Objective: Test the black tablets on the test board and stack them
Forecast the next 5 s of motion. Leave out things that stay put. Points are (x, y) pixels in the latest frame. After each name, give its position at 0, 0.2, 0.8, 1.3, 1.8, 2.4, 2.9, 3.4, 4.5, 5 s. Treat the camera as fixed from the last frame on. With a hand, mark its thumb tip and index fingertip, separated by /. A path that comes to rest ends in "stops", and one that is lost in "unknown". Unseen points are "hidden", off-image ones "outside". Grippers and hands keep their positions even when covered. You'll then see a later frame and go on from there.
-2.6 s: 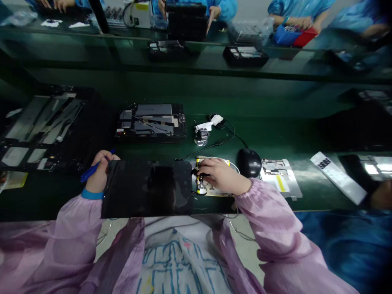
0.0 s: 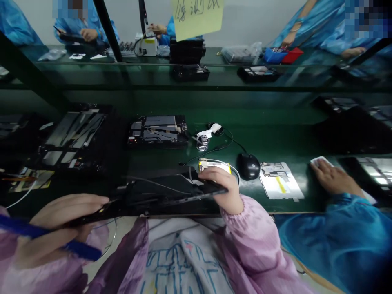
black tablet: (150, 198) (159, 190) (160, 188) (163, 190) (164, 181) (164, 181) (164, 180) (163, 183) (157, 81) (140, 87)
blue marker pen: (46, 235) (98, 216) (117, 214) (113, 218) (157, 199) (162, 198) (159, 202) hidden (112, 175) (128, 154)
left hand: (88, 230)/(97, 222) (111, 209)/(114, 216) (131, 211)/(126, 209) (129, 210)/(144, 205) (176, 200)/(179, 202) (179, 200)/(179, 202) (178, 199)/(175, 202) unknown
right hand: (201, 182)/(195, 182) (201, 187)/(191, 187) (182, 194)/(178, 184) (168, 204)/(166, 189) (204, 149)/(204, 152) (196, 170)/(194, 170) (182, 202)/(181, 202) (184, 215)/(195, 180) (192, 88)/(197, 86) (176, 117)/(178, 118)

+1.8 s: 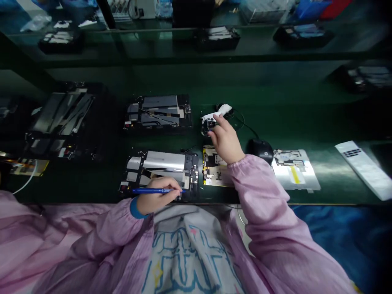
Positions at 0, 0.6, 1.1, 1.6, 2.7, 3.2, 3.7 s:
black tablet: (159, 174) (160, 173) (159, 173) (157, 178) (144, 42) (119, 50) (119, 50)
black tablet: (158, 112) (158, 112) (158, 112) (158, 112) (158, 112) (154, 116) (154, 186)
blue marker pen: (154, 191) (160, 189) (156, 194) hidden (103, 166) (122, 142) (94, 198)
right hand: (208, 135)/(208, 138) (197, 159)/(196, 159) (181, 194)/(180, 193) (183, 205)/(196, 170) (196, 58)/(202, 54) (176, 97)/(179, 98) (189, 158)/(191, 148)

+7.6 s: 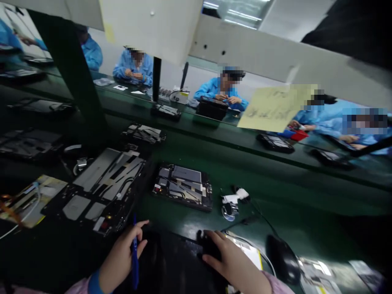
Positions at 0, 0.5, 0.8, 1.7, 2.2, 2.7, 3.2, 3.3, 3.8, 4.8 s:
black tablet: (175, 263) (231, 271) stops
blue marker pen: (135, 255) (134, 240) (134, 242) (243, 270) (240, 257) (235, 260) (242, 254) (247, 256) (244, 256) (235, 257)
left hand: (144, 238)/(139, 243) (138, 239)/(141, 245) (145, 229)/(143, 236) (246, 271)/(246, 270) (245, 253)/(244, 253) (232, 253)/(236, 260) (249, 257)/(247, 255) (257, 262)/(253, 257) (249, 256)/(248, 256) (230, 251)/(236, 257)
right hand: (208, 256)/(203, 233) (184, 191)/(181, 184) (213, 227)/(214, 223) outside (238, 293)/(238, 258) outside/(243, 261) stops

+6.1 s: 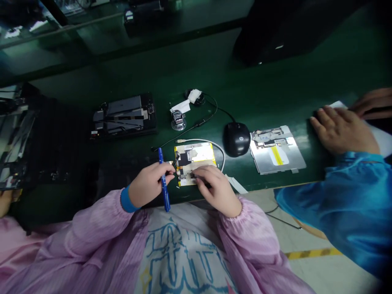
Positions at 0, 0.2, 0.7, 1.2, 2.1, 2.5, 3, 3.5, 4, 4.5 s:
black tablet: (129, 178) (129, 178) (129, 178) (129, 178) (129, 178) (129, 178) (129, 178) (126, 187) (113, 190) (121, 188)
blue marker pen: (164, 180) (149, 172) (171, 185) (172, 170) (173, 171) (174, 171) (168, 176) (82, 181) (65, 191) (62, 185)
left hand: (170, 174)/(172, 174) (163, 170)/(157, 170) (181, 186)/(172, 185) (174, 167)/(172, 169) (173, 165)/(175, 168) (174, 165)/(176, 168) (174, 173)/(168, 172) (94, 175)/(88, 172) (76, 177)/(70, 179) (78, 175)/(72, 177)
right hand: (199, 179)/(191, 176) (189, 181)/(183, 177) (180, 181)/(181, 181) (187, 177)/(180, 170) (185, 179)/(180, 170) (183, 180)/(180, 169) (182, 181)/(178, 170) (184, 166)/(185, 154) (183, 164)/(186, 153) (130, 202)/(132, 174)

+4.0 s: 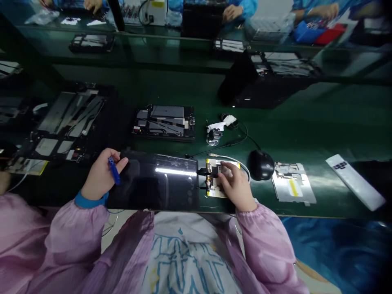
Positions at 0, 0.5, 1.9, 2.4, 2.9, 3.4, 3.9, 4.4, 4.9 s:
blue marker pen: (115, 171) (111, 164) (104, 171) (109, 169) stops
clear screen protector film: hidden hidden (151, 186) (188, 208) (209, 234) (152, 219) (178, 188) (204, 162) (191, 182)
left hand: (128, 160)/(119, 160) (128, 158)/(119, 159) (113, 173)/(114, 164) (127, 166)/(116, 162) (129, 165)/(118, 161) (126, 164)/(118, 159) (125, 162)/(119, 159) (125, 163)/(119, 158) (120, 162)/(120, 159)
right hand: (220, 172)/(222, 163) (172, 196)/(178, 170) (128, 157)/(129, 160) (202, 186)/(201, 188) (234, 193)/(231, 195) outside/(129, 262) (219, 173)/(213, 168) (257, 110)/(236, 119) (237, 141)/(224, 145)

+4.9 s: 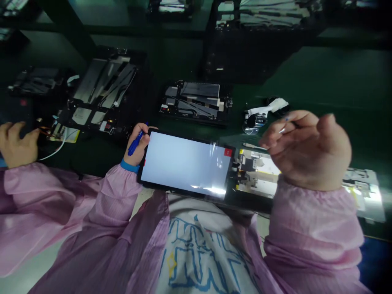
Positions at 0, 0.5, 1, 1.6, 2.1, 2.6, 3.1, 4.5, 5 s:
blue marker pen: (137, 141) (137, 139) (133, 140) (133, 139) (132, 140) (133, 139) (133, 140) (138, 136) (146, 132)
clear screen protector film: (230, 167) (191, 172) (186, 163) hidden hidden hidden hidden hidden hidden
white USB cable: (288, 162) (288, 162) (288, 162) (288, 162) (288, 162) (288, 162) hidden (295, 163) (293, 168)
left hand: (149, 136)/(147, 134) (147, 133)/(147, 132) (141, 131)/(146, 132) (138, 130)/(145, 132) (139, 129)/(144, 131) (139, 128)/(146, 131) (142, 127)/(146, 132) (147, 127)/(149, 128) (157, 128)/(149, 126)
right hand: (326, 118)/(292, 125) (192, 245)/(176, 201) (178, 188)/(169, 172) (210, 181)/(207, 169) (221, 190)/(232, 159) (220, 193)/(228, 159) (207, 199)/(210, 174) (254, 142)/(252, 143) (244, 173)/(241, 171)

